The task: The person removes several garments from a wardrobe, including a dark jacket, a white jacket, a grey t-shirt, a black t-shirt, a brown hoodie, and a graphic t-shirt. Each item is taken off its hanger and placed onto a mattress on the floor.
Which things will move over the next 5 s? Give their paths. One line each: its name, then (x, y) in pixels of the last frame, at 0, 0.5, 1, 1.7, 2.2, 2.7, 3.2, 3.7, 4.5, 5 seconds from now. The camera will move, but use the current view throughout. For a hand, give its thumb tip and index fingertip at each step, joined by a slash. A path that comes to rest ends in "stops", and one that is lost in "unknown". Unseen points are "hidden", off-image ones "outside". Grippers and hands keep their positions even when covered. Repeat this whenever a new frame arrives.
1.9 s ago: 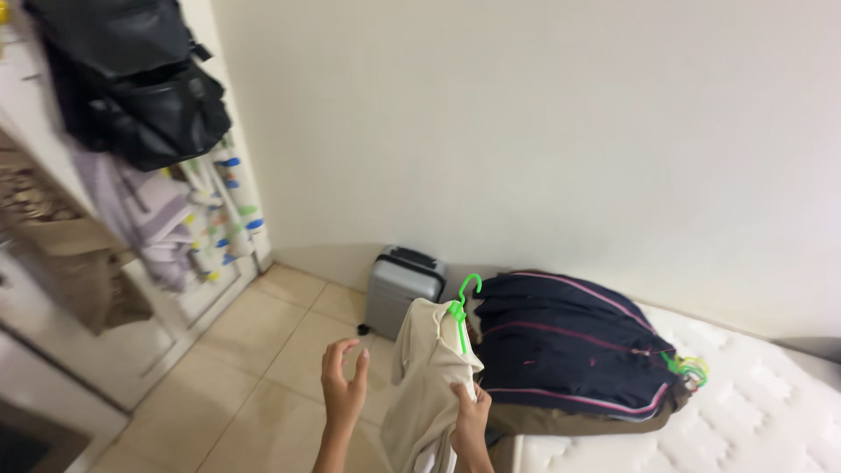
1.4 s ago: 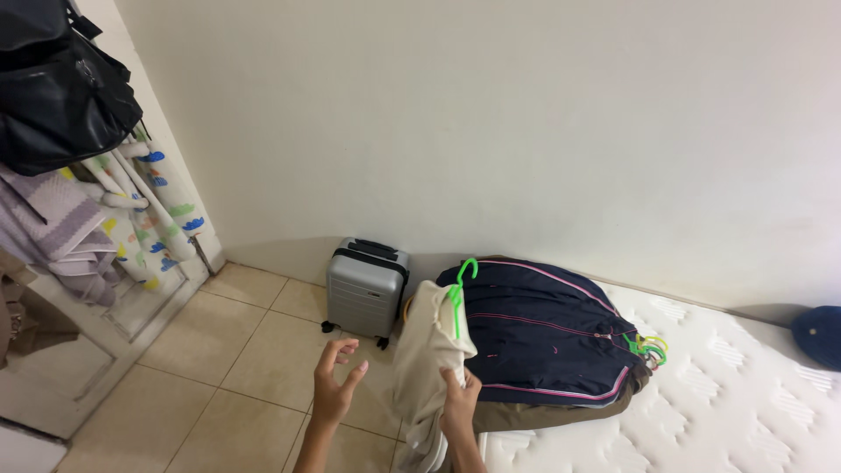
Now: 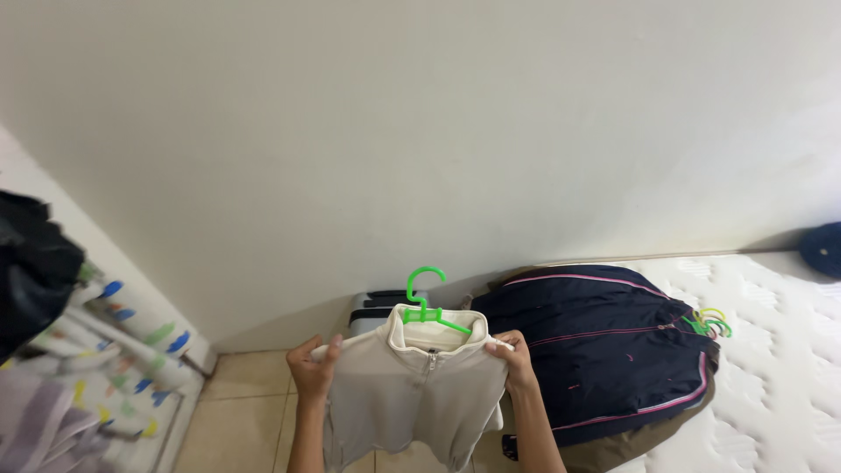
white zip-neck jacket on green hanger: (414, 394) (470, 329) (528, 316) (532, 282) (617, 272) (640, 310) (637, 328) (655, 319) (645, 305) (645, 305)
left hand: (339, 335)/(325, 358) (446, 271)/(416, 278) (522, 247)/(492, 239) (547, 251)/(526, 236) (644, 243)/(617, 228) (674, 276)/(660, 268) (670, 305)/(652, 293) (681, 307)/(681, 289) (663, 366)/(671, 355) outside
right hand: (490, 346)/(496, 345) (542, 320)/(545, 331) (583, 358)/(585, 359) (595, 362)/(595, 378) (707, 349)/(712, 373) (725, 356)/(728, 381) (701, 369)/(706, 391) (709, 364)/(737, 378) (645, 408)/(671, 425) outside

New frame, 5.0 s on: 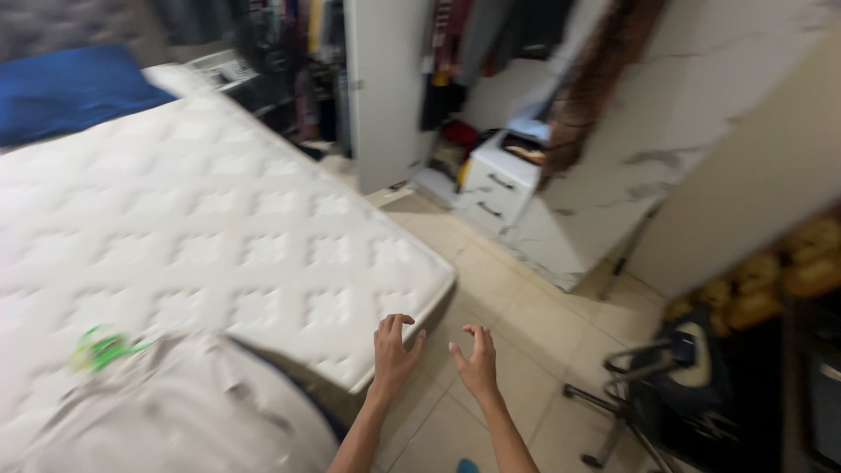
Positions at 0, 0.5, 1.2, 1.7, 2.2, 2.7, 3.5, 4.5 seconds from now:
left hand: (422, 334)/(412, 323) (532, 293)/(525, 283) (462, 209)/(453, 203) (444, 181)/(436, 177) (458, 162)/(447, 144) (466, 133)/(453, 113) (466, 79)/(460, 63) (571, 1)/outside
right hand: (451, 344)/(464, 329) (561, 316)/(574, 304) (494, 212)/(500, 204) (476, 192)/(480, 184) (476, 175)/(476, 157) (481, 141)/(494, 119) (488, 97)/(508, 80) (573, 0)/outside

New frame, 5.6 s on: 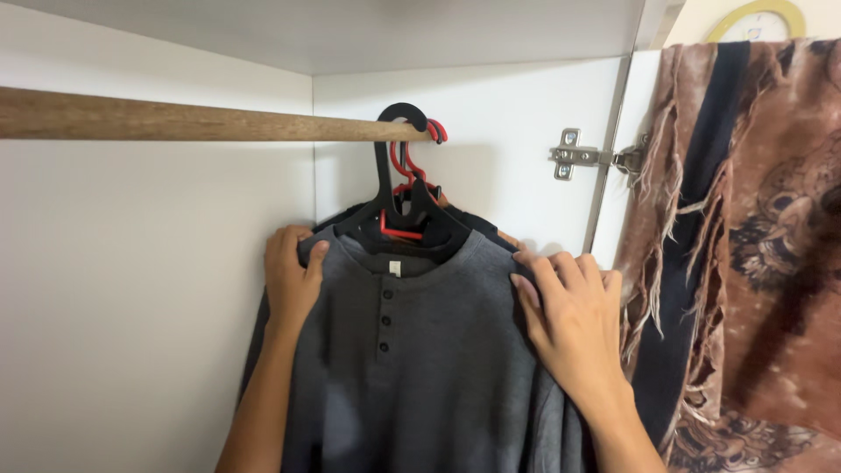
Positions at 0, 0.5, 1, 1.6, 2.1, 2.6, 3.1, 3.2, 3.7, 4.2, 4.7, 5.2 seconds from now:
grey henley shirt on black hanger: (414, 381) (409, 435) outside outside outside outside outside outside outside outside outside outside
left hand: (327, 238)/(309, 236) (290, 359)/(275, 361) outside outside outside outside outside outside outside outside outside outside
right hand: (517, 281)/(518, 254) (465, 352)/(485, 328) outside unknown

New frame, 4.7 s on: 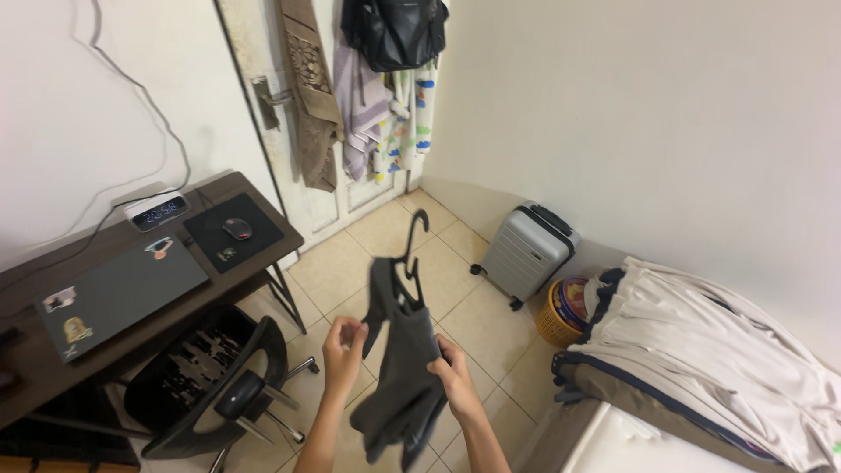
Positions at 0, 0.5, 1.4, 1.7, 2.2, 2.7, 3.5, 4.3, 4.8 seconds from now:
grey henley shirt on black hanger: (401, 368) (453, 321) (613, 262) (577, 224) (543, 198) (602, 200) (718, 227) (762, 323) (737, 349)
left hand: (364, 324)/(359, 327) (447, 293)/(441, 295) (540, 238)/(535, 239) (528, 197)/(523, 198) (513, 138)/(516, 144) (613, 168)/(593, 164) (752, 215)/(732, 199) (826, 359)/(816, 345) (794, 374)/(787, 360)
right hand: (431, 365)/(422, 351) (524, 352)/(523, 331) (605, 273)/(606, 273) (574, 231)/(577, 233) (592, 238)/(594, 237) (621, 294)/(614, 304) (703, 322)/(689, 334) (799, 449)/(783, 454) (763, 461)/(753, 466)

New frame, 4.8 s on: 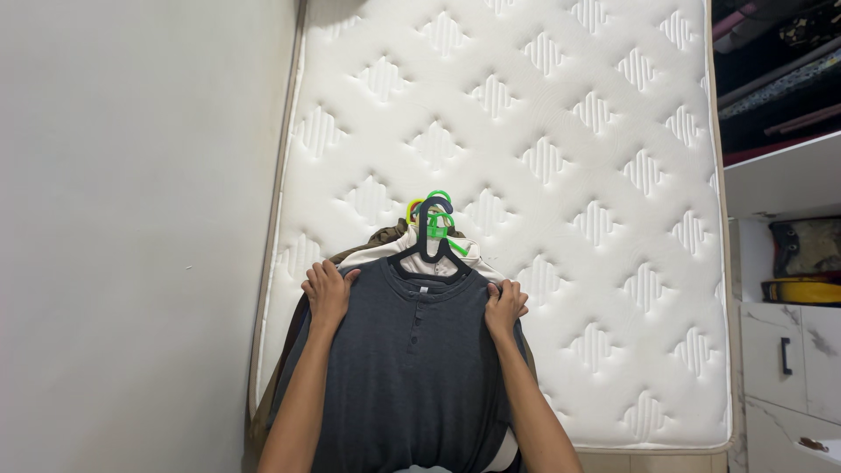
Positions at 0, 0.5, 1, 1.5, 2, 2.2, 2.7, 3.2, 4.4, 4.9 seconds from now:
grey henley shirt on black hanger: (410, 368) (428, 377) (428, 377) (428, 377) (428, 377) (428, 377) hidden hidden hidden hidden
left hand: (360, 268)/(332, 269) (386, 260)/(354, 252) (601, 393)/(580, 353) outside outside outside outside outside outside outside
right hand: (489, 282)/(496, 285) (495, 276)/(506, 264) (632, 411)/(649, 405) outside outside outside outside outside outside outside

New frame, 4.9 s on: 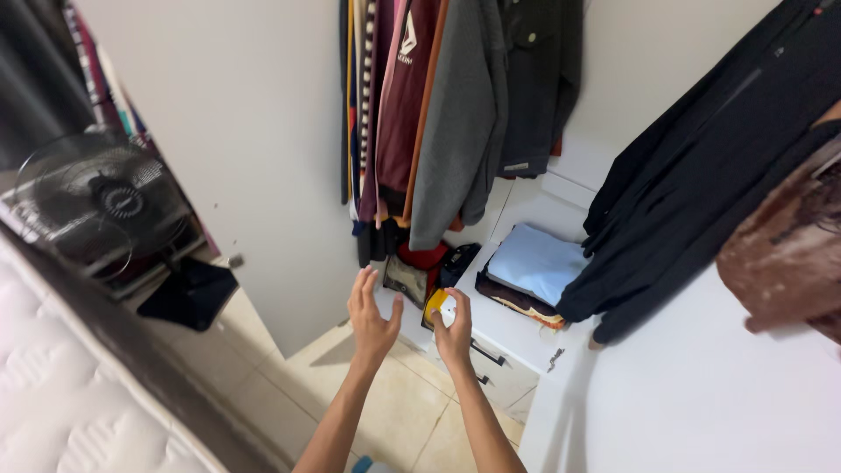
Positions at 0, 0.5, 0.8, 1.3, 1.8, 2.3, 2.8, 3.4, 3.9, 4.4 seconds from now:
black cardigan on red hanger: (696, 171) (696, 171) (696, 171) (696, 171) (696, 171) (696, 171) (756, 125) (797, 119) (748, 164) (606, 301)
left hand: (398, 296)/(374, 272) (363, 235)/(343, 213) (410, 211)/(398, 186) (503, 207)/(505, 183) (580, 187)/(582, 160) (702, 67)/(704, 31) outside outside (732, 65)/(715, 71) (662, 168)/(654, 160)
right hand: (435, 312)/(447, 291) (407, 273)/(419, 254) (454, 245)/(468, 229) (526, 237)/(546, 226) (589, 217)/(612, 204) (702, 88)/(739, 56) outside outside (811, 18)/(830, 8) (644, 261)/(644, 281)

